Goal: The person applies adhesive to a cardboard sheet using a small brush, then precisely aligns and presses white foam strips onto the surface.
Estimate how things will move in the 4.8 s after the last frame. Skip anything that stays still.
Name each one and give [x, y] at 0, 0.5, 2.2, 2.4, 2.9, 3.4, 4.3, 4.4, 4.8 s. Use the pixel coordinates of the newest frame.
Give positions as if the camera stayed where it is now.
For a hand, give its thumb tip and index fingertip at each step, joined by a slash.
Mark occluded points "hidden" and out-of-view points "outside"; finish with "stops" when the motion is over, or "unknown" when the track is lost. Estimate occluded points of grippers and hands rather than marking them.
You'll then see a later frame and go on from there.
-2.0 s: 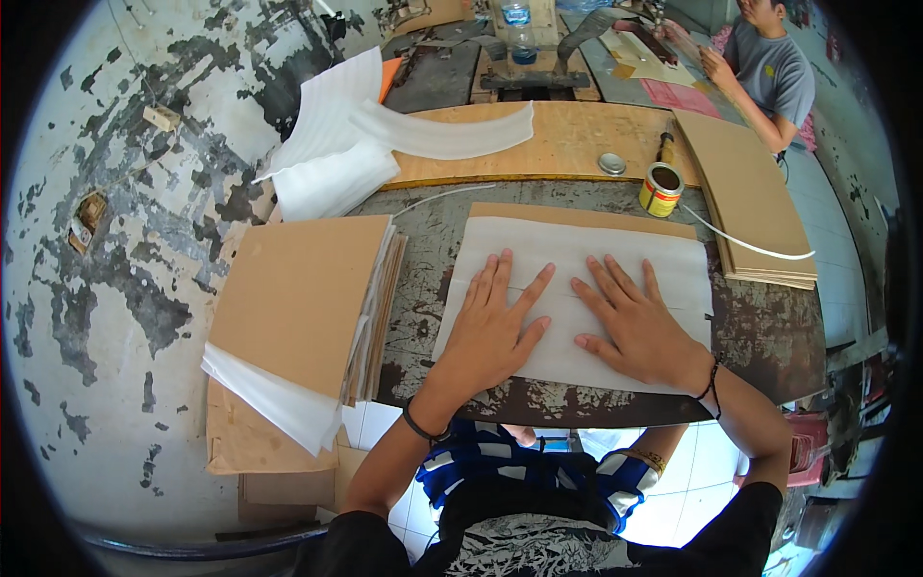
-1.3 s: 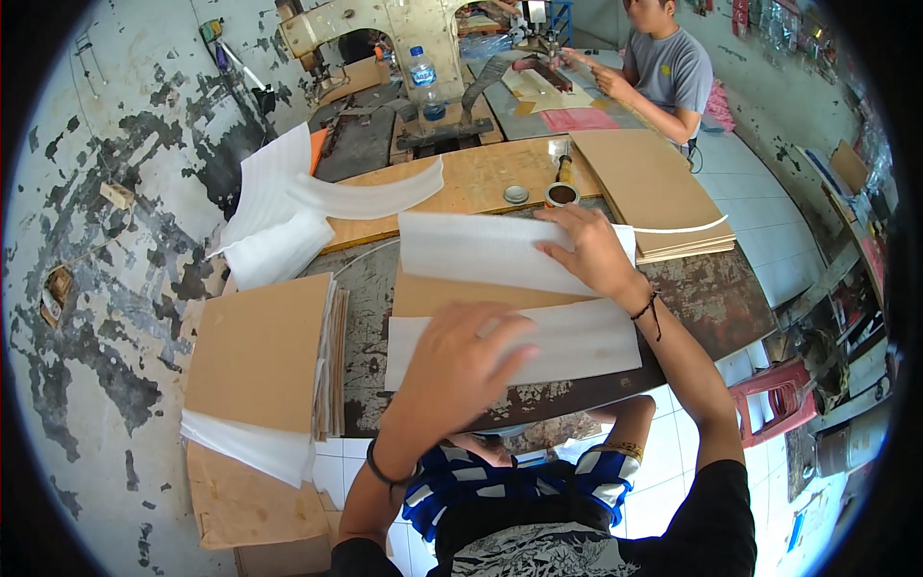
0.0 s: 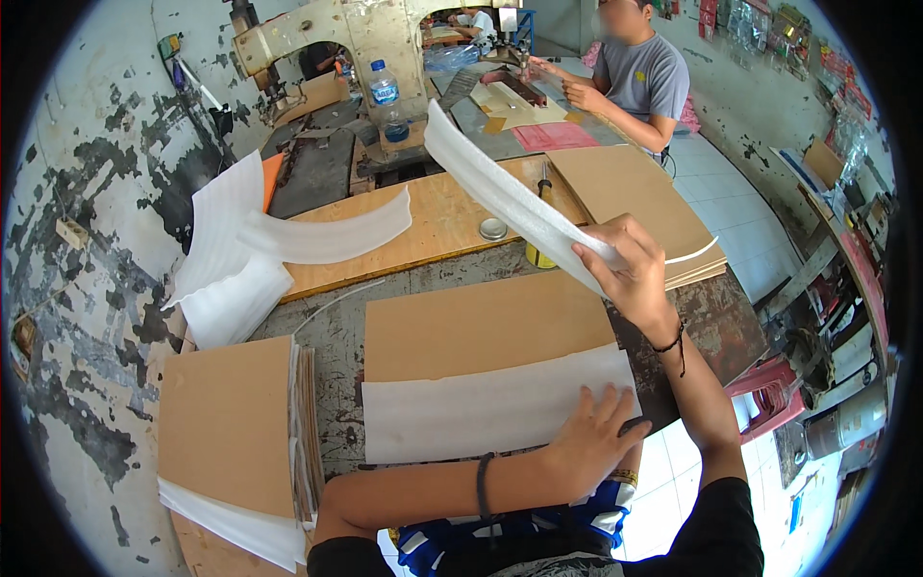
white foam strip: [516, 202] [410, 302] [390, 248] stops
left hand: [597, 462]/[642, 418] [611, 459]/[651, 416] [628, 454]/[662, 410] stops
right hand: [578, 248]/[582, 232] [485, 315]/[447, 296] [548, 274]/[540, 218] [547, 277]/[535, 222] [542, 262]/[545, 217] [539, 269]/[546, 235] [538, 266]/[551, 240] [537, 263]/[551, 240] [564, 206]/[558, 210]

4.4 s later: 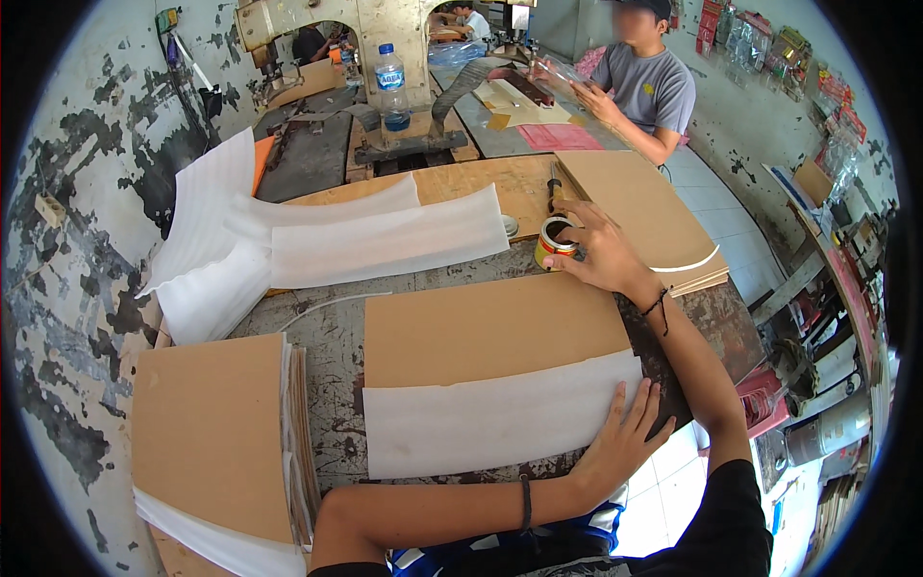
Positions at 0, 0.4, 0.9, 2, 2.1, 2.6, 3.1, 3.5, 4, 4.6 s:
right hand: [547, 263]/[559, 241] [582, 206]/[571, 211] [618, 173]/[586, 177] [625, 120]/[575, 130] [615, 131]/[556, 149] [416, 356]/[404, 355] [408, 367]/[396, 360] [409, 366]/[401, 355] stops

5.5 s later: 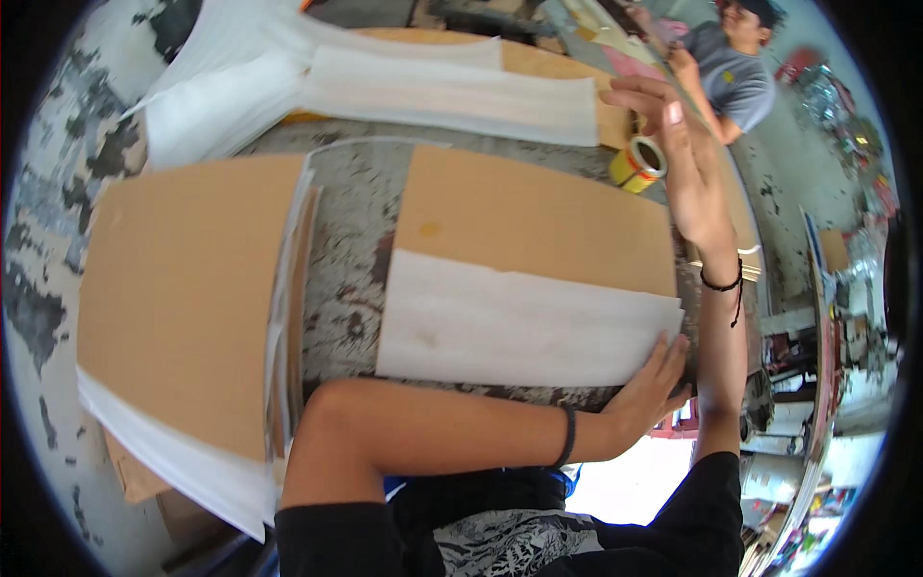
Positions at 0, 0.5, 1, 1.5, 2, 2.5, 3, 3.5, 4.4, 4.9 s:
right hand: [658, 108]/[609, 105] [655, 162]/[652, 160] [655, 157]/[645, 159] [727, 129]/[692, 111] [772, 119]/[717, 90] [637, 225]/[582, 235] [598, 246]/[572, 255] [593, 253]/[588, 257] [714, 159]/[678, 153] [648, 157]/[644, 164]

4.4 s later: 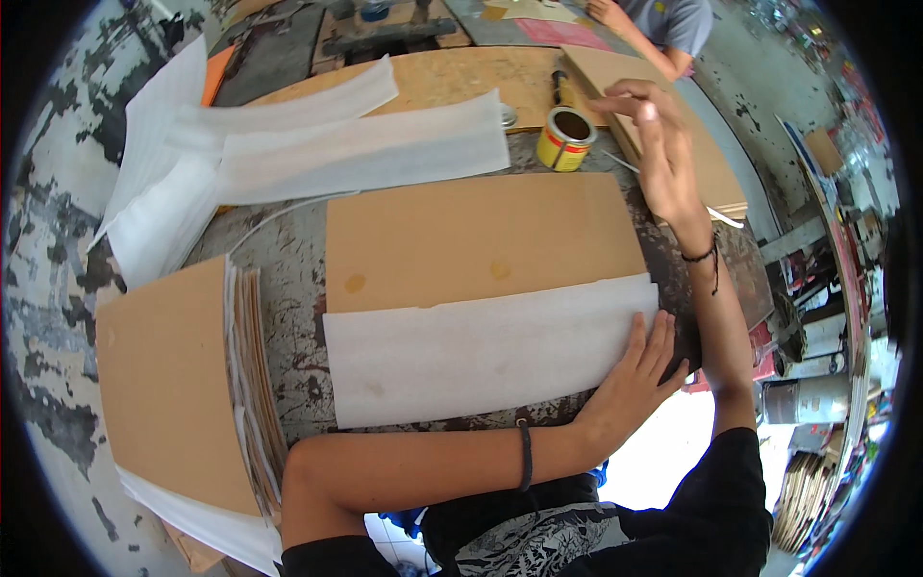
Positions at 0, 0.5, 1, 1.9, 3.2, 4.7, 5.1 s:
right hand: [632, 104]/[596, 111] [566, 126]/[573, 132] [601, 93]/[587, 105] [799, 97]/[705, 25] [646, 252]/[625, 261] [638, 231]/[634, 248] [629, 230]/[625, 242]

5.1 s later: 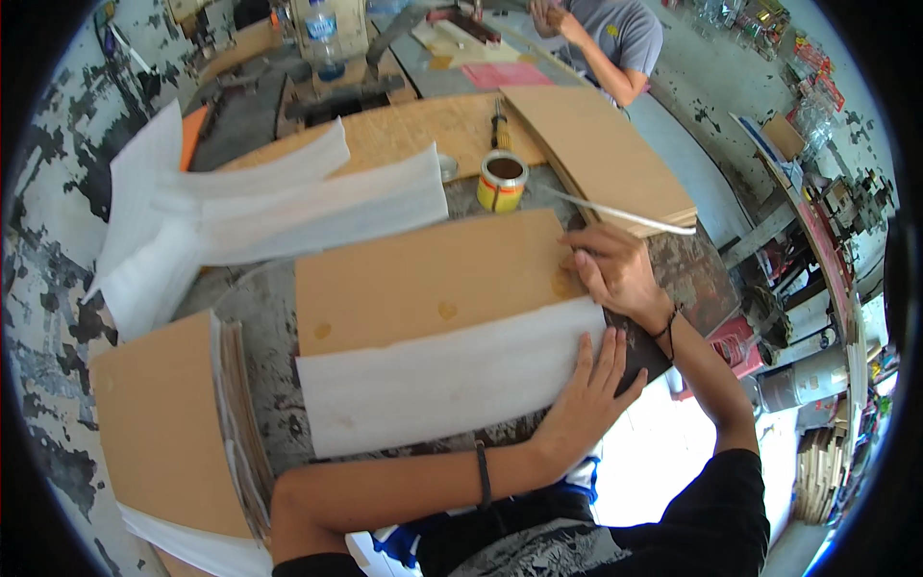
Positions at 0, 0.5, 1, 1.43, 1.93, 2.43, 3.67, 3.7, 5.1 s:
white foam strip: [325, 212] [325, 212] [325, 212] [325, 212] [325, 212] [313, 287] [396, 198] [390, 199] [447, 274]
right hand: [577, 255]/[577, 267] [556, 260]/[554, 256] [560, 257]/[541, 252] [561, 250]/[555, 235] [562, 248]/[554, 232] [389, 390]/[319, 287] [556, 173]/[551, 112] [551, 178]/[544, 117] [544, 220]/[522, 176]

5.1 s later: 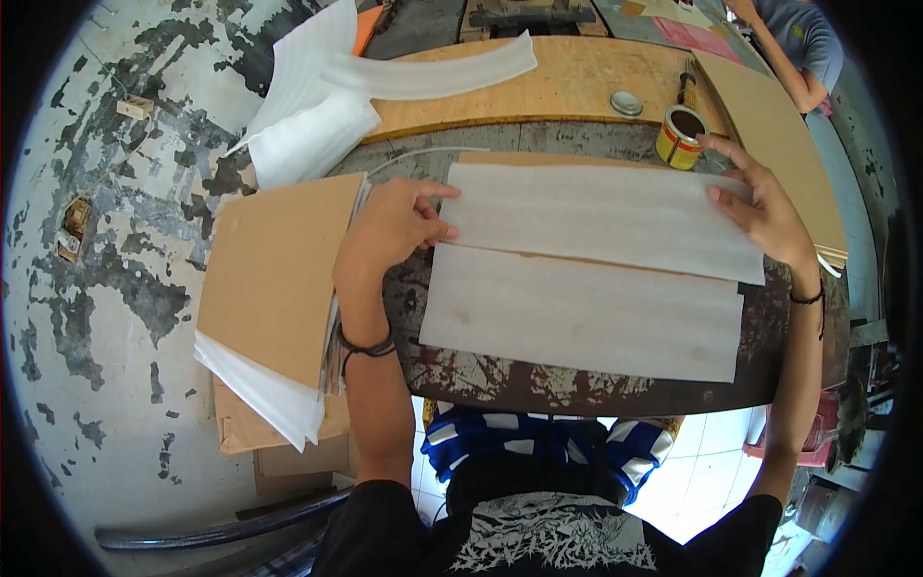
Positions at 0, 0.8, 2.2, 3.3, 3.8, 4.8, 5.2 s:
left hand: [450, 232]/[452, 196] [451, 268]/[452, 216] [501, 273]/[509, 246] [445, 243]/[452, 217] [430, 249]/[455, 210] [443, 226]/[449, 189] [454, 239]/[464, 196]
right hand: [711, 192]/[700, 139] [713, 219]/[704, 150] [591, 291]/[570, 230] [590, 285]/[570, 231] [595, 291]/[605, 210] [617, 317]/[638, 229] unknown

